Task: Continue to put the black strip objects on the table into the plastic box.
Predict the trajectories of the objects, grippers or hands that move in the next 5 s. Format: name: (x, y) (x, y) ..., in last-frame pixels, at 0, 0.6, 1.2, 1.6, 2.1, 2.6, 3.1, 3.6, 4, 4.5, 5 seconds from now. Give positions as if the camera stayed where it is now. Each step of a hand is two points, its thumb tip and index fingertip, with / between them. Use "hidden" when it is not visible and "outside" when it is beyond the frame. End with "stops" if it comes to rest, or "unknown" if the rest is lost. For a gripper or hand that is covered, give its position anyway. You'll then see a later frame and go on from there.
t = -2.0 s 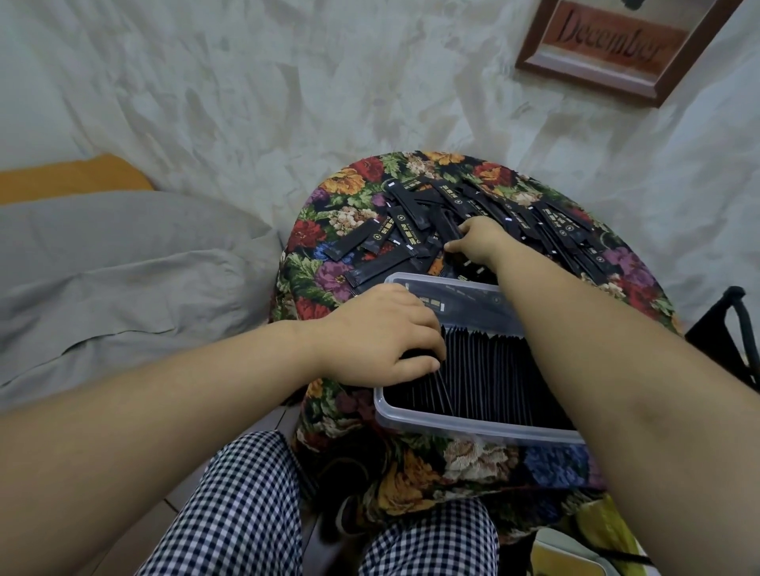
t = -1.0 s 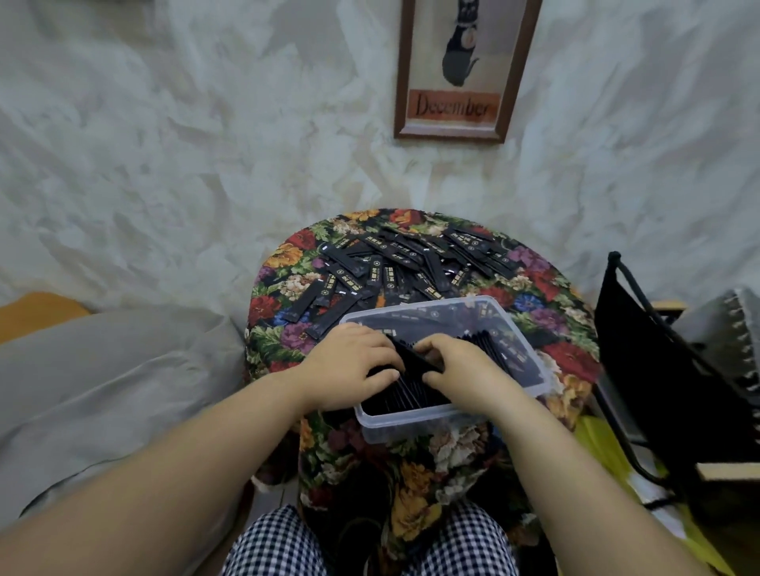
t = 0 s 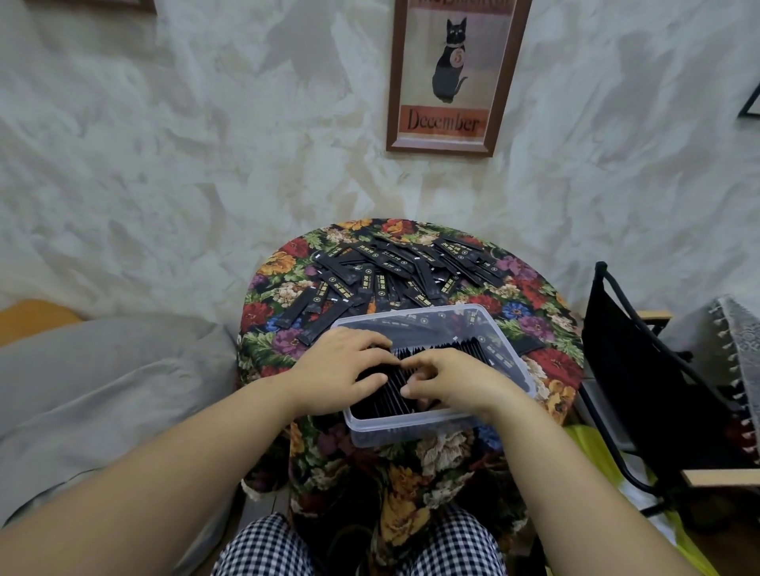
black strip packet: hidden hidden hidden hidden hidden hidden hidden (423, 269) (424, 265) (423, 356) (406, 379)
left hand: (390, 372)/(402, 356) (392, 370)/(406, 340) (393, 360)/(398, 329) (392, 364)/(402, 329) (377, 389)/(394, 340) (396, 373)/(418, 346) (407, 376)/(405, 370) (402, 375)/(399, 376) (401, 381)/(395, 380) (402, 384)/(403, 373) (402, 384)/(401, 364)
right hand: (397, 387)/(394, 362) (395, 390)/(397, 368) (401, 394)/(399, 364) (398, 397)/(397, 367) (388, 395)/(395, 364) (396, 395)/(408, 398) (450, 285)/(446, 287) (420, 288)/(427, 287) (427, 264)/(436, 269) (423, 368)/(437, 368) (406, 378)/(419, 397)

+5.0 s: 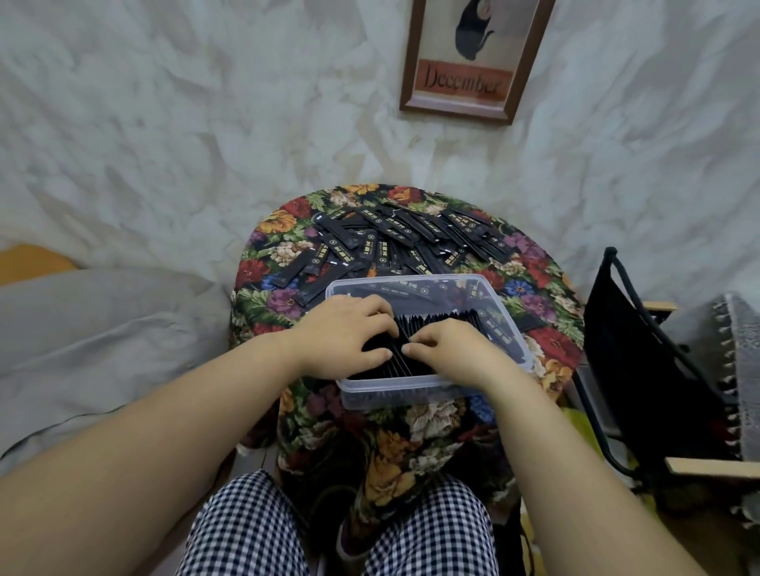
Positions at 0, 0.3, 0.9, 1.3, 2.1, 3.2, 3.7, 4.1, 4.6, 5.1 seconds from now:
small bunch of black strip packets: hidden hidden hidden hidden (436, 265) (422, 206) (390, 222) (418, 212) (416, 271) (415, 313)
left hand: (397, 350)/(397, 331) (393, 349)/(410, 320) (398, 346)/(409, 339) (396, 347)/(403, 347) (400, 345)/(404, 348) (396, 349)/(402, 347) (397, 346)/(400, 349) (397, 344)/(402, 347) (399, 347)/(405, 347) (399, 344)/(406, 340)
right hand: (402, 345)/(413, 364) (398, 352)/(398, 353) (400, 370)/(403, 358) (450, 269)/(446, 268) (421, 263)/(437, 271) (418, 220)/(423, 224) (389, 238)/(403, 245) (418, 227)/(419, 227) (414, 285)/(414, 290) (410, 341)/(412, 336)

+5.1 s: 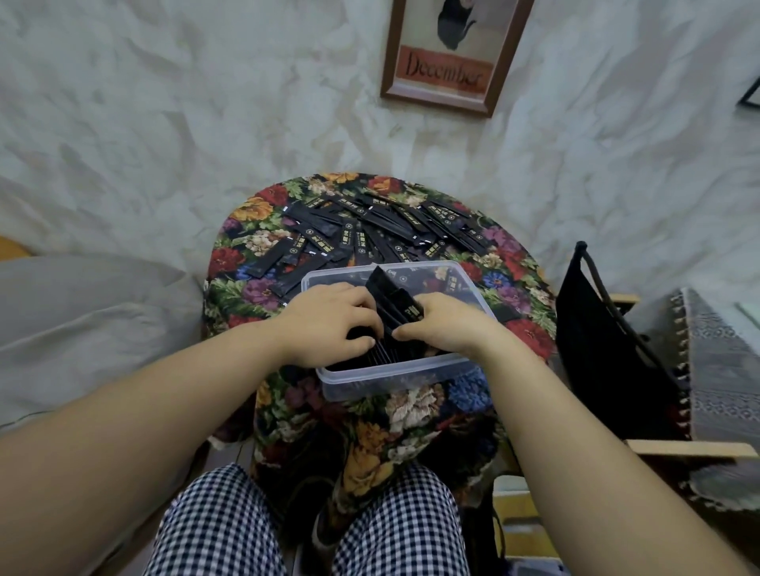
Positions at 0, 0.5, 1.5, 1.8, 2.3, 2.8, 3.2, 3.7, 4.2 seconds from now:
small bunch of black strip packets: (395, 304) (398, 309) (388, 319) (392, 321) (390, 327) (393, 332) (385, 332) stops
left hand: (380, 336)/(386, 331) (381, 332)/(398, 308) (380, 338)/(391, 324) (380, 337)/(395, 313) (371, 293)/(384, 282) (381, 316)/(393, 288) (362, 330)/(377, 315) (351, 333)/(357, 333) (358, 341)/(352, 340)
right hand: (391, 332)/(393, 328) (391, 332)/(393, 337) (389, 331)/(396, 325) (391, 336)/(400, 335) (399, 341)/(399, 330) (394, 349)/(396, 336) (396, 347)/(402, 350) (394, 351)/(396, 332) (390, 354)/(391, 329)

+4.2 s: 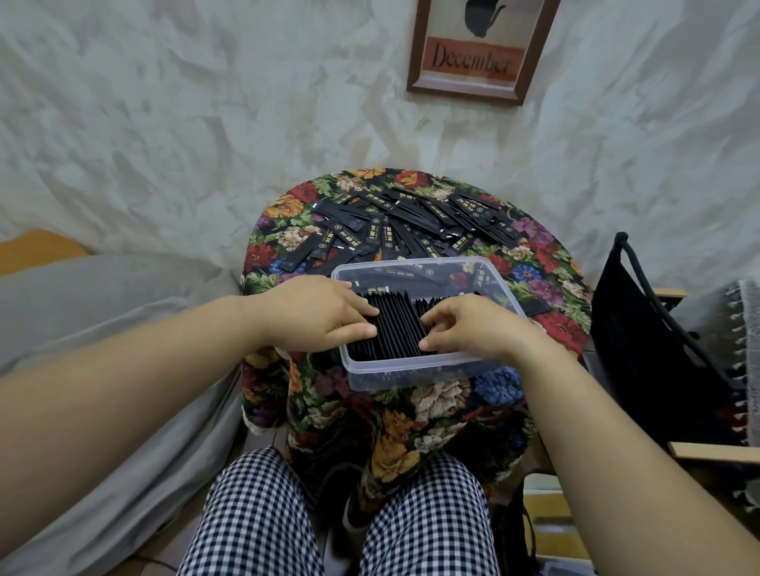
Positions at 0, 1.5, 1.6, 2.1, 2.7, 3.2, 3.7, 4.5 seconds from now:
thick bunch of black strip packets: hidden (465, 208) (460, 208) (471, 242) (458, 226) (480, 201) (510, 224) (464, 321)
left hand: (383, 330)/(378, 330) (421, 324)/(423, 323) (423, 322)/(422, 325) (423, 321)/(422, 328) (419, 327)/(422, 326) (419, 327)/(424, 325) (417, 326)/(422, 324) (418, 328)/(420, 318)
right hand: (416, 345)/(416, 320) (457, 214)/(473, 204) (452, 212)/(468, 201) (470, 251)/(471, 234) (444, 241)/(462, 222) (471, 208)/(480, 198) (497, 231)/(503, 239) (446, 341)/(464, 341)

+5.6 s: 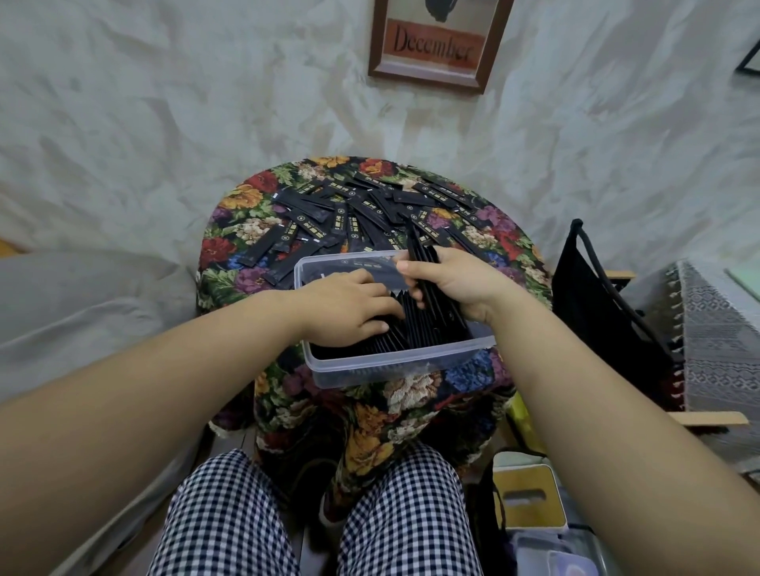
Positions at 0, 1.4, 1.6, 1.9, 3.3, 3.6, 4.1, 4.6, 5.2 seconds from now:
thick bunch of black strip packets: (430, 285) (414, 300) (410, 300) (410, 306) (407, 312) (404, 310) (408, 317) stops
left hand: (394, 322)/(408, 308) (390, 326)/(398, 315) (391, 325)/(397, 310) (386, 329)/(391, 315) (388, 290)/(397, 266) (389, 290)/(395, 263) (390, 307)/(403, 273) (387, 330)/(399, 288) (385, 336)/(401, 328)
right hand: (394, 267)/(396, 266) (397, 319)/(395, 311) (397, 320)/(393, 304) (396, 324)/(402, 298) (399, 317)/(407, 295) (402, 326)/(407, 303) (408, 333)/(410, 309) (406, 329)/(407, 292) (403, 338)/(408, 298)

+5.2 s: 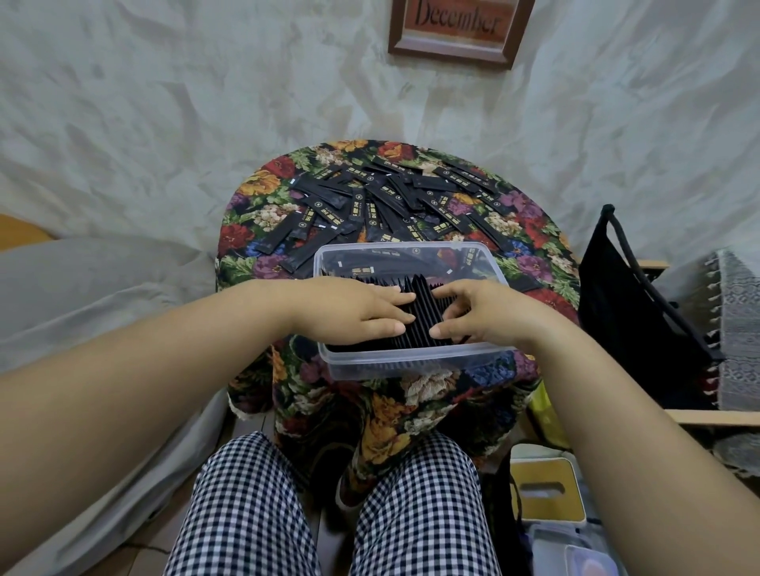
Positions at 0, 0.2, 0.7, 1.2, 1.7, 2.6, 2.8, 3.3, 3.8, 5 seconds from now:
clear plastic box: (413, 309) (416, 310) (417, 308) (418, 309) (418, 306) (420, 299) (418, 289) stops
thick bunch of black strip packets: (423, 309) (417, 309) (421, 308) (427, 312) (434, 317) (442, 317) hidden hidden hidden hidden
left hand: (404, 327)/(420, 319) (391, 323)/(407, 312) (386, 312)/(406, 290) (407, 313)/(420, 280) (424, 310)/(443, 293) (435, 312)/(434, 308) (432, 314)/(432, 313) (407, 311)/(410, 309) stops
right hand: (422, 330)/(427, 287) (410, 336)/(423, 284) (429, 329)/(431, 291) (444, 335)/(435, 309) (429, 341)/(432, 316) (444, 329)/(439, 309) (478, 251)/(474, 241) (428, 207)/(436, 194) (440, 202)/(430, 194) (377, 216)/(393, 179)

